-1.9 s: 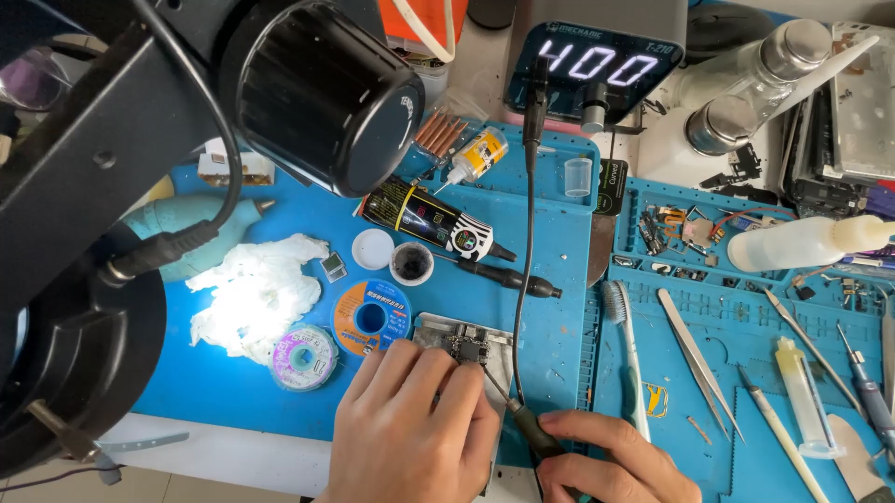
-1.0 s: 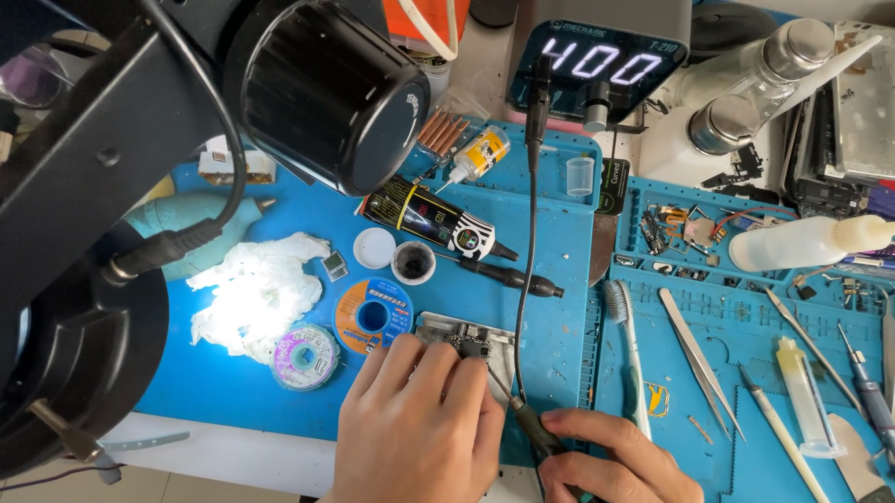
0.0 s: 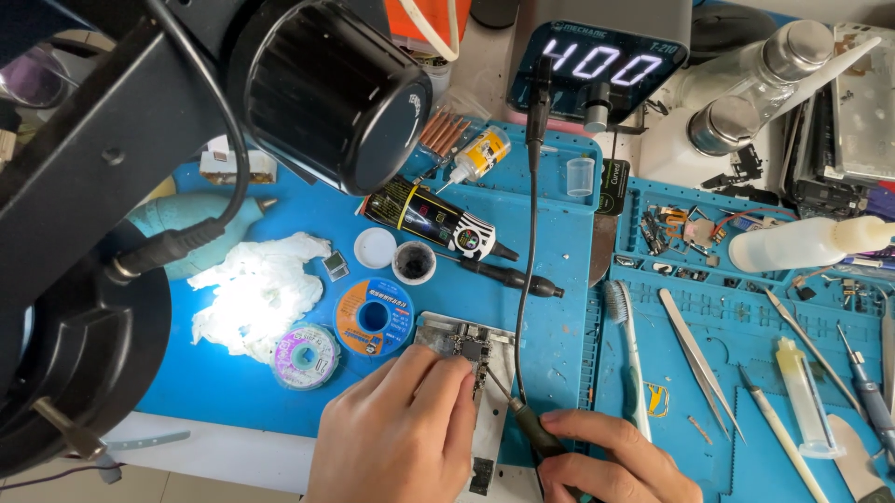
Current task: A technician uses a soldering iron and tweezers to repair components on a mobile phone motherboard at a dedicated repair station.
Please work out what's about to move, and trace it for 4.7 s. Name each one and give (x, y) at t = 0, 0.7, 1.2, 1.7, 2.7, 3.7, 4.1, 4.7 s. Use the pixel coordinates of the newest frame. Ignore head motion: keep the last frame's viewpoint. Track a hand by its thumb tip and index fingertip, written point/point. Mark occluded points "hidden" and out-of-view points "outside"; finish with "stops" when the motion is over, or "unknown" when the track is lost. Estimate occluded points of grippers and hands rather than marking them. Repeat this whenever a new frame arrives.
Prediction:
soldering iron with dark green grip: (536, 432) (536, 434) (537, 432) (539, 429) (653, 416) (667, 416) (658, 397) (548, 427)
left hand: (472, 379)/(468, 377) (471, 383)/(469, 380) (471, 383)/(469, 379) (470, 384)/(468, 380) (454, 399)/(462, 376) (457, 406)/(459, 374) (456, 407)/(457, 387) (473, 386)/(472, 379)
right hand: (541, 467)/(534, 461) (541, 479)/(530, 458) (542, 476)/(529, 445) (546, 467)/(533, 446) (678, 447)/(665, 438) (698, 421)/(677, 404) (679, 445)/(674, 427) (560, 464)/(550, 459)

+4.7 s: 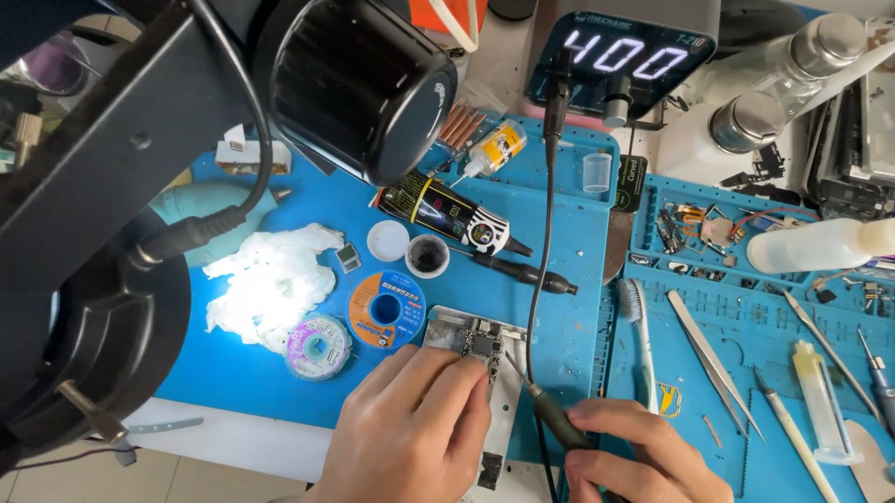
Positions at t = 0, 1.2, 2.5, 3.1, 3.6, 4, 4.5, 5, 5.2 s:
right hand: (572, 460)/(561, 455) (563, 466)/(558, 452) (563, 480)/(555, 458) (560, 469)/(554, 460) (559, 475)/(554, 461) (561, 471)/(555, 462) (561, 463)/(555, 460) stops

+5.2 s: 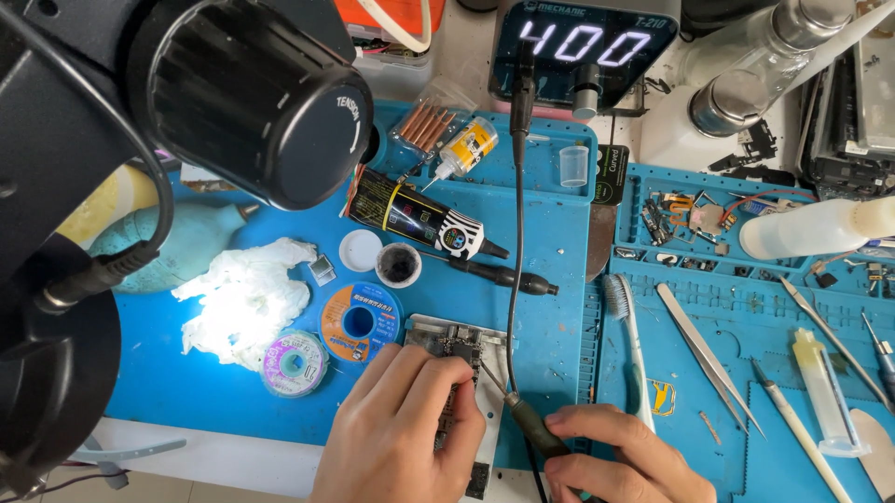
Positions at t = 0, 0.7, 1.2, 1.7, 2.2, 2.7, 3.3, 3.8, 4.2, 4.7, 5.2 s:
left hand: (470, 386)/(464, 382) (471, 392)/(476, 364) (472, 385)/(467, 377) (473, 380)/(467, 387) (472, 381)/(467, 384) (474, 377)/(470, 386) (476, 380)/(473, 380) (467, 385)/(473, 369) (464, 389)/(469, 367) (449, 395)/(463, 348) (462, 391)/(464, 365)
right hand: (548, 471)/(540, 464) (550, 470)/(543, 464) (546, 481)/(541, 468) (548, 494)/(537, 462) (547, 499)/(539, 468) (545, 497)/(536, 464) outside/(539, 467) outside/(540, 465) (549, 502)/(537, 466) outside/(536, 457) (549, 486)/(537, 455)

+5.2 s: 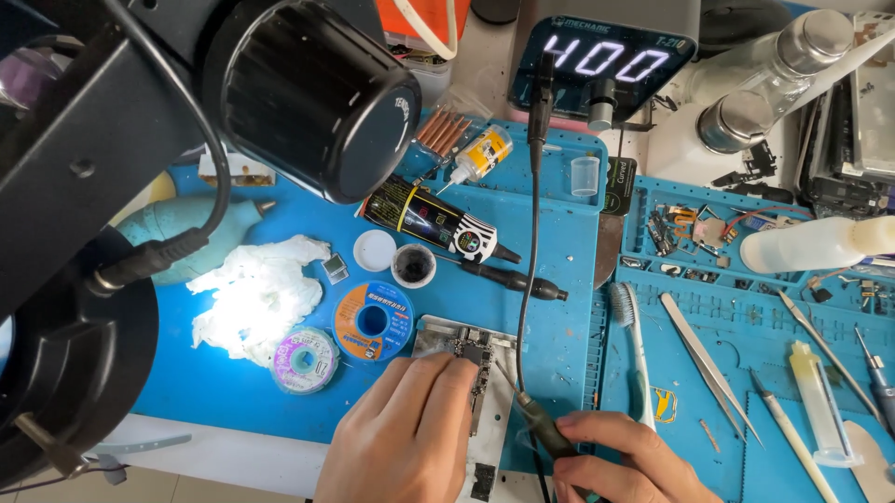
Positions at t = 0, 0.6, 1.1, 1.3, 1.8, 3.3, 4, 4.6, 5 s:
right hand: (554, 488)/(543, 457) (552, 476)/(542, 454) (551, 473)/(541, 458) (551, 471)/(543, 458) (550, 465)/(540, 455) (544, 490)/(541, 465) (545, 488)/(541, 464) (548, 489)/(541, 464) (555, 469)/(543, 444)

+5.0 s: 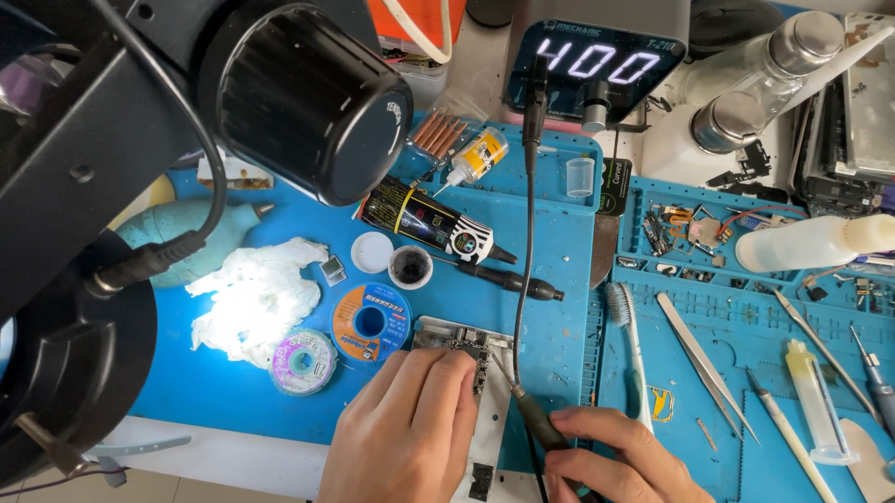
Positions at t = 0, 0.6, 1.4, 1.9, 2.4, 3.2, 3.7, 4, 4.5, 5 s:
soldering iron with dark green grip: (540, 423) (616, 431) (615, 460) (609, 466) (610, 474) (650, 474) (645, 476) (677, 483) (637, 389) (636, 387)
metal board holder with clamped phone motherboard: (480, 384) (480, 384) (480, 384) (480, 384) (480, 384) (480, 384) (480, 384) (480, 384) (480, 384) (459, 424)
left hand: (474, 379)/(471, 365) (457, 387)/(456, 373) (454, 390)/(454, 381) (452, 395)/(453, 386) (451, 398)/(454, 387) (451, 401)/(451, 391) (456, 411)/(459, 406) (458, 419)/(457, 402) (439, 423)/(432, 381) (490, 461)/(426, 416)
right hand: (552, 469)/(539, 445) (643, 466)/(634, 468) outside outside/(597, 484) outside/(602, 482) outside/(679, 500) outside outside (629, 422)/(652, 406) (628, 420)/(657, 408)

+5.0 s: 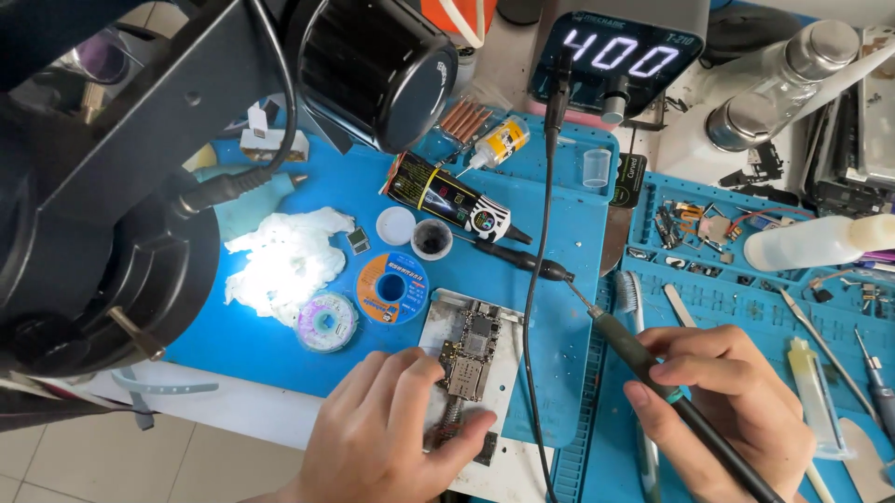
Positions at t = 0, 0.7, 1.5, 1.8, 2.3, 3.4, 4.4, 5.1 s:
soldering iron with dark green grip: (636, 358) (572, 392) (613, 363) (593, 369) (569, 365) (576, 364) (565, 465) (592, 409)
strip of copper desoldering braid: hidden hidden hidden hidden hidden (350, 374) (489, 464) (527, 463)
left hand: (494, 421)/(438, 374) (469, 447)/(438, 428) (450, 443)/(430, 433) (439, 441)/(423, 435) (406, 466)/(389, 413) (300, 401)/(304, 399) (497, 487)/(502, 474) (439, 449)/(437, 459)
right hand: (627, 388)/(655, 376) (537, 449)/(538, 438) (577, 404)/(583, 405) (558, 413)/(568, 418) (538, 405)/(547, 407) (533, 406)/(547, 408) outside/(524, 453) (556, 461)/(574, 482)

